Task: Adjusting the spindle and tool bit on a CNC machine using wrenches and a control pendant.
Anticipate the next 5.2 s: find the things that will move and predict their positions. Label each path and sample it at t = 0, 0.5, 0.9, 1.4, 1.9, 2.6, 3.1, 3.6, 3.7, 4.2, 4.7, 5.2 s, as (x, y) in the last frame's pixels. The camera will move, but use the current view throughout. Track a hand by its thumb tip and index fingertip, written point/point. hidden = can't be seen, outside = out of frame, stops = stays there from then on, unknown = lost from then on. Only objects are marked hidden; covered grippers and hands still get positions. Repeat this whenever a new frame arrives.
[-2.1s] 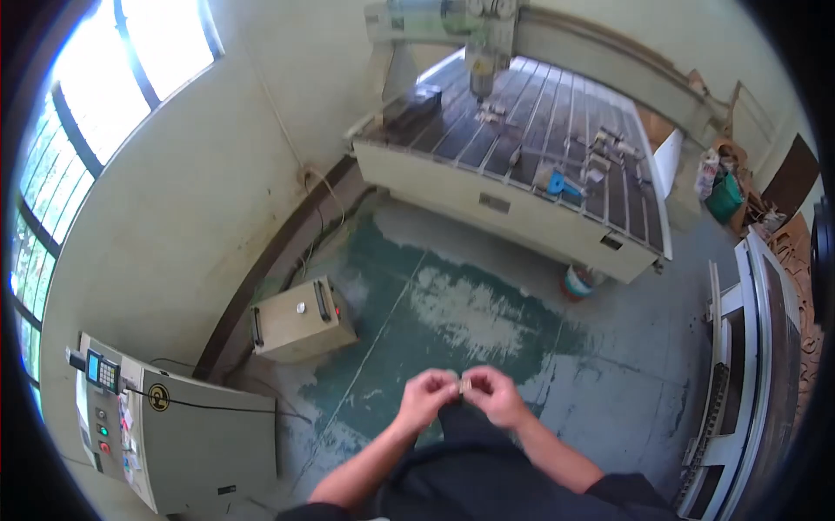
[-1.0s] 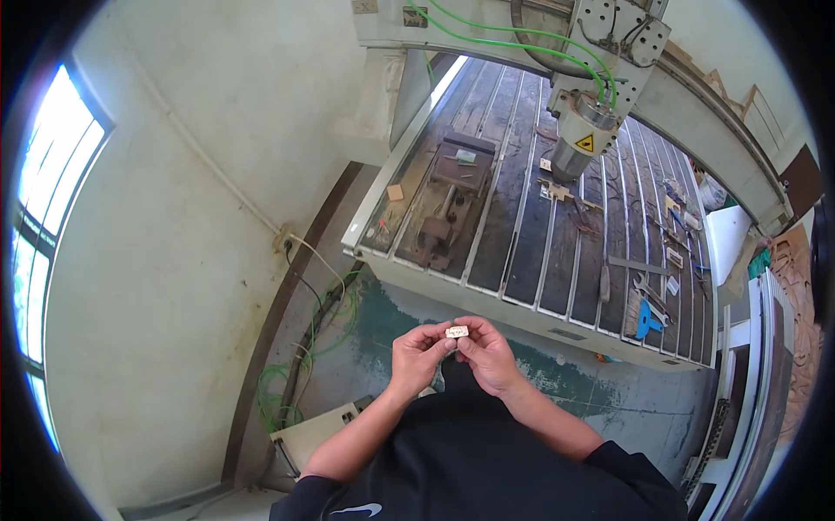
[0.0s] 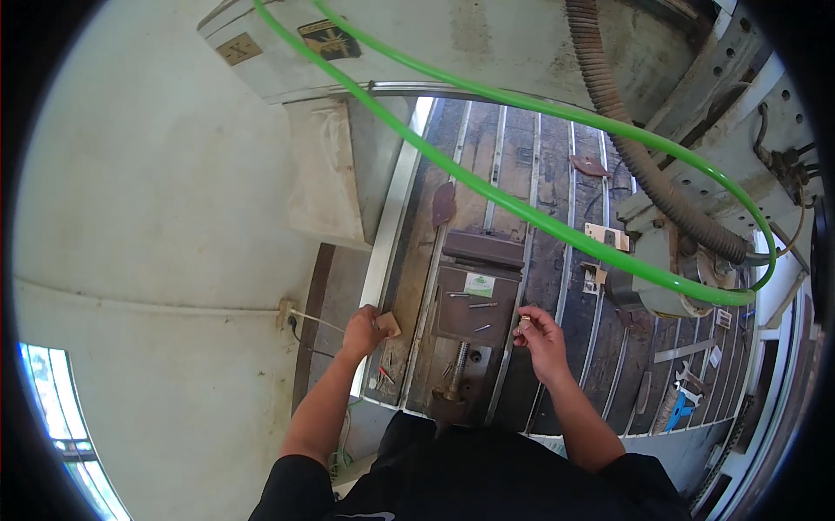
small engraved brass block: (524, 322) (525, 304) (525, 291) (525, 276) hidden hidden hidden hidden hidden hidden (466, 293) (440, 328)
small tan board scrap: (388, 324) (485, 356) (425, 309) (402, 319) (401, 317) (401, 315) (397, 314) stops
rectangular brown board piece: hidden hidden hidden hidden hidden (494, 269) (427, 306) (415, 323) (418, 334) (512, 260) (501, 261) (501, 261)
left hand: (388, 332)/(376, 317) (471, 353)/(477, 347) (423, 302)/(430, 296) (406, 300)/(406, 286) (469, 283)/(467, 277) (401, 294)/(406, 289) (422, 311)/(451, 286) (432, 321)/(437, 312) (433, 320)/(435, 324) (390, 278)/(391, 286) (439, 303)/(443, 278) (424, 334)/(443, 309)
right hand: (524, 322)/(519, 312) (486, 362)/(490, 350) (535, 343)/(541, 333) (525, 276)/(529, 281) (511, 284)/(518, 283) (520, 281)/(517, 287) (449, 337)/(448, 332) (430, 347)/(445, 340) (429, 349)/(440, 342) (510, 280)/(518, 279) (459, 305)/(472, 278) (450, 340)/(449, 310)

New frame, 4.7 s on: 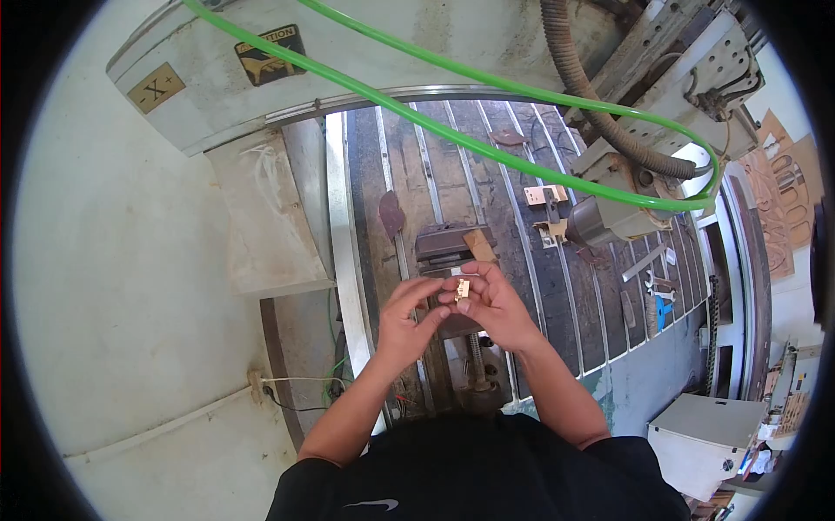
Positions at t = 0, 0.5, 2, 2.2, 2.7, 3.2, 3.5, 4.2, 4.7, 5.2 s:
small engraved brass block: (463, 288) (468, 328) (438, 264) (439, 265) (435, 265) (434, 267) (434, 268) (433, 272) (450, 265) (448, 263)
rectangular brown board piece: (479, 245) (479, 245) hidden hidden (472, 247) (432, 268) (436, 267) hidden hidden hidden
left hand: (440, 308)/(435, 283) (454, 340)/(470, 308) (437, 264)/(440, 267) (436, 263)/(440, 269) (430, 265)/(434, 267) (424, 262)/(430, 263) (428, 267)/(432, 266) (436, 273)/(428, 272) (444, 280)/(436, 264) unknown
right hand: (462, 302)/(462, 271) (481, 334)/(465, 308) (446, 269)/(438, 247) (462, 269)/(459, 237) (477, 269)/(478, 237) (435, 295)/(440, 260) (441, 287)/(447, 258) (445, 277)/(435, 256) (451, 267)/(451, 252) (451, 271)/(449, 255)

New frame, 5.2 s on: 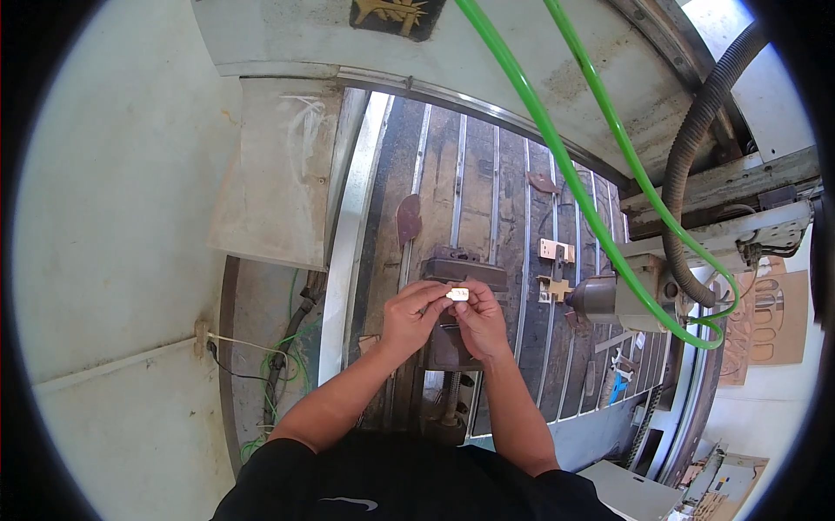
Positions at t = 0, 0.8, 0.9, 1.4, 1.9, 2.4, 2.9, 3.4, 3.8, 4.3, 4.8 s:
small engraved brass block: (458, 294) (452, 285) (447, 288) (443, 286) (446, 288) hidden hidden hidden hidden hidden hidden
rectangular brown board piece: hidden hidden hidden hidden (466, 297) (440, 293) (434, 287) stops
threaded metal vise screw: (453, 396) (453, 396) (453, 396) (453, 396) (453, 396) (453, 396) (453, 396) (439, 384) (440, 384) (439, 386) (438, 391)
right hand: (459, 304)/(461, 286) (458, 295)/(461, 280) (454, 296)/(455, 281) (448, 295)/(449, 271) (465, 319)/(480, 286) (446, 317)/(450, 285) (472, 397)/(503, 373) (426, 444)/(434, 443) (426, 444)/(438, 443) (421, 443)/(414, 447) (415, 443)/(427, 447)

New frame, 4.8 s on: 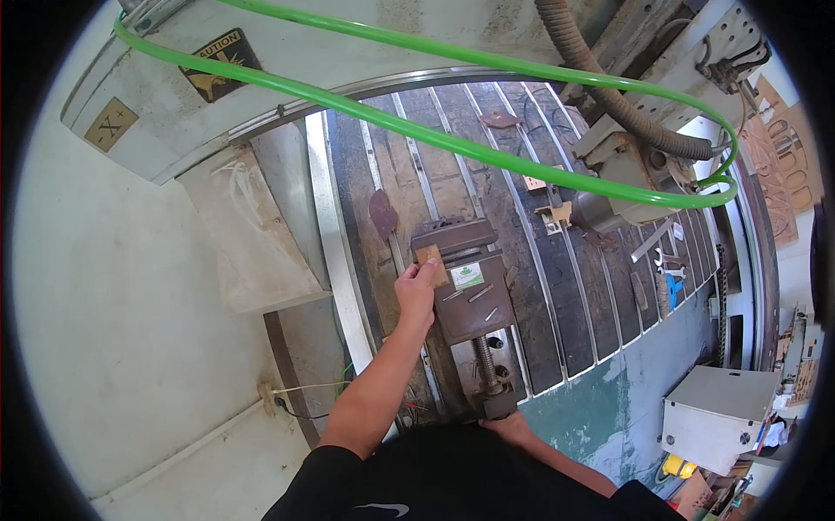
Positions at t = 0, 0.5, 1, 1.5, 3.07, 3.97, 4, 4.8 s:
rectangular brown board piece: (432, 266) (427, 268) (397, 304) (475, 259) (431, 272) (432, 266) (433, 267) (426, 270)
left hand: (431, 261)/(434, 263) (425, 264)/(428, 265) (396, 301)/(402, 299) (419, 287)/(406, 283) (432, 263)/(434, 267) stops
right hand: (479, 421)/(495, 421) (480, 426)/(483, 416) (508, 414)/(521, 404) (481, 266)/(482, 248) (510, 299)/(519, 286) (480, 421)/(490, 426) (481, 421)/(491, 424) (478, 429)/(501, 420)

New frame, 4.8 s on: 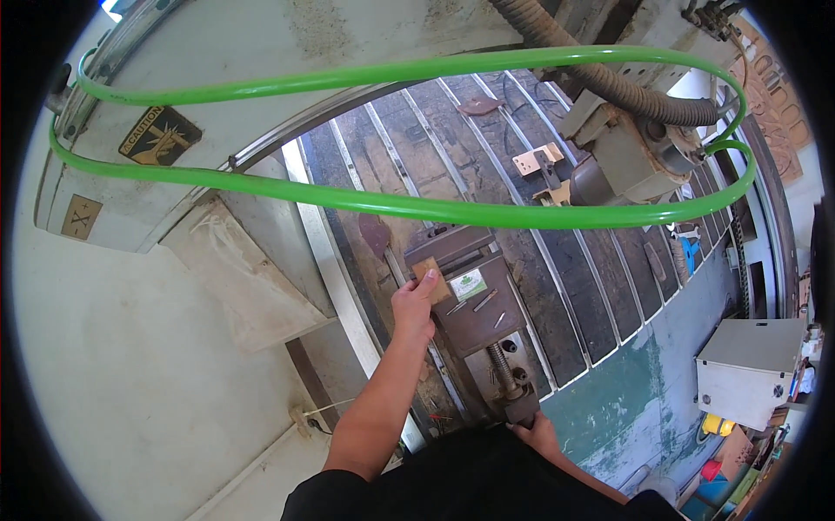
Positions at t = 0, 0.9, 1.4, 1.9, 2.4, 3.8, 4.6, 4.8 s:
rectangular brown board piece: (431, 280) (433, 279) (432, 279) (435, 291) (435, 289) (430, 276) (471, 359) (530, 388)
left hand: (434, 271)/(436, 273) (434, 272)/(436, 274) (434, 272)/(437, 274) (434, 276)/(435, 278) (429, 277)/(435, 280) (430, 284)/(419, 288) (411, 326)/(432, 303) (487, 355)/(491, 330)
right hand: (508, 428)/(530, 415) (502, 429)/(521, 420) (505, 431)/(521, 422) (507, 427)/(507, 407) (510, 426)/(510, 413) (445, 276)/(451, 276) (468, 364)/(469, 321) (512, 392)/(516, 352)

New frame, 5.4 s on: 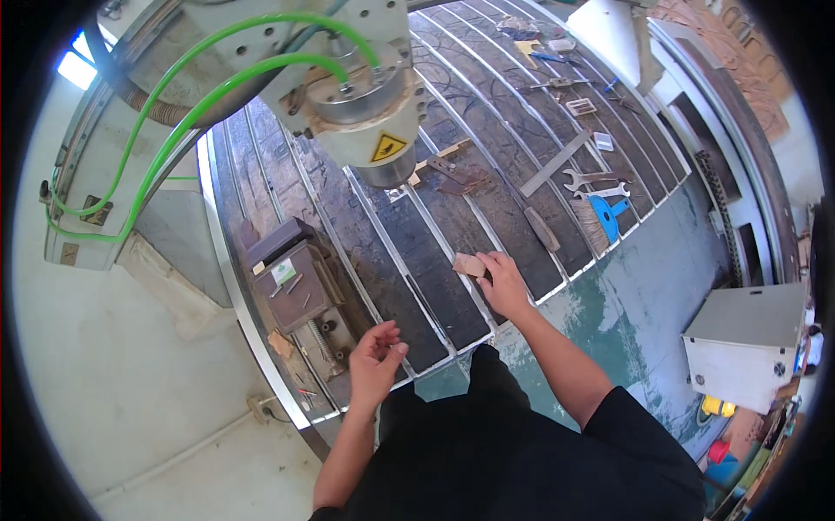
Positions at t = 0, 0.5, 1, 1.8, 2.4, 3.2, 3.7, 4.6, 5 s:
rectangular brown board piece: (470, 264) (441, 313) (265, 345) hidden hidden (277, 343) stops
shiny silver open-end wrench: (601, 193) (601, 193) (601, 193) (587, 203) (596, 201) (506, 331) (463, 359) (397, 403) (393, 409)
left hand: (405, 347)/(393, 325) (441, 324)/(420, 305) (275, 346)/(262, 340) (317, 334)/(305, 332) (510, 266)/(506, 256) (488, 342)/(496, 321) (441, 354)/(453, 330) (417, 392)/(409, 382) (411, 395)/(403, 385)
right hand: (481, 282)/(480, 256) (465, 330)/(456, 299) (527, 240)/(529, 221) (608, 209)/(608, 202) (615, 219)/(616, 214) (527, 328)/(514, 319) (494, 353)/(476, 346) (418, 400)/(412, 394) (411, 405)/(408, 400)

